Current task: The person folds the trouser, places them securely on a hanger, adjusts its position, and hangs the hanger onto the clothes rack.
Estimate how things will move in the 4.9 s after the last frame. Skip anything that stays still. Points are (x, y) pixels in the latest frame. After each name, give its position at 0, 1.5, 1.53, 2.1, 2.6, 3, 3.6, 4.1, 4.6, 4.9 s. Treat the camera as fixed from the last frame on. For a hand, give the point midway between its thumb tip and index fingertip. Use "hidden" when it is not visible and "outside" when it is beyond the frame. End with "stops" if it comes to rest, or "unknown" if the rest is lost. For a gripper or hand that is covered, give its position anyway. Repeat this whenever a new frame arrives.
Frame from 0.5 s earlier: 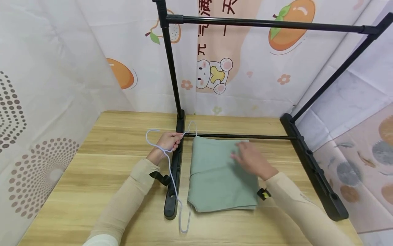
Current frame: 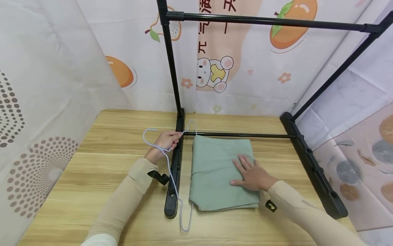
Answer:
light blue wire hanger: (168, 154) (172, 154) (172, 154) (174, 153) (175, 153) (175, 153) (179, 152) (193, 132) (210, 93) (216, 71)
folded green trousers: (223, 174) (223, 174) (223, 174) (223, 174) (223, 174) (223, 174) (223, 174) (226, 162) (214, 155) (208, 153)
left hand: (180, 135) (182, 134) (182, 135) (184, 134) (185, 134) (185, 134) (187, 131) (195, 114) (195, 84) (187, 71)
right hand: (230, 173) (220, 179) (218, 178) (190, 181) (177, 188) (176, 192) (178, 191) (192, 179) (219, 146) (234, 123)

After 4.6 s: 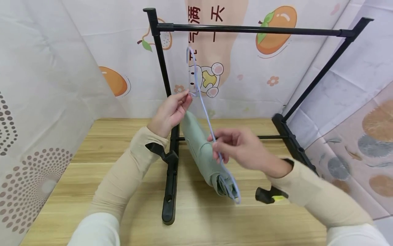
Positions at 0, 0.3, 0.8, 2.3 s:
light blue wire hanger: (200, 97) (205, 76) (215, 76) (233, 59)
folded green trousers: (206, 156) (201, 155) (211, 144) (228, 115)
left hand: (187, 89) (178, 77) (181, 77) (203, 65)
right hand: (211, 146) (224, 124) (244, 109) (256, 77)

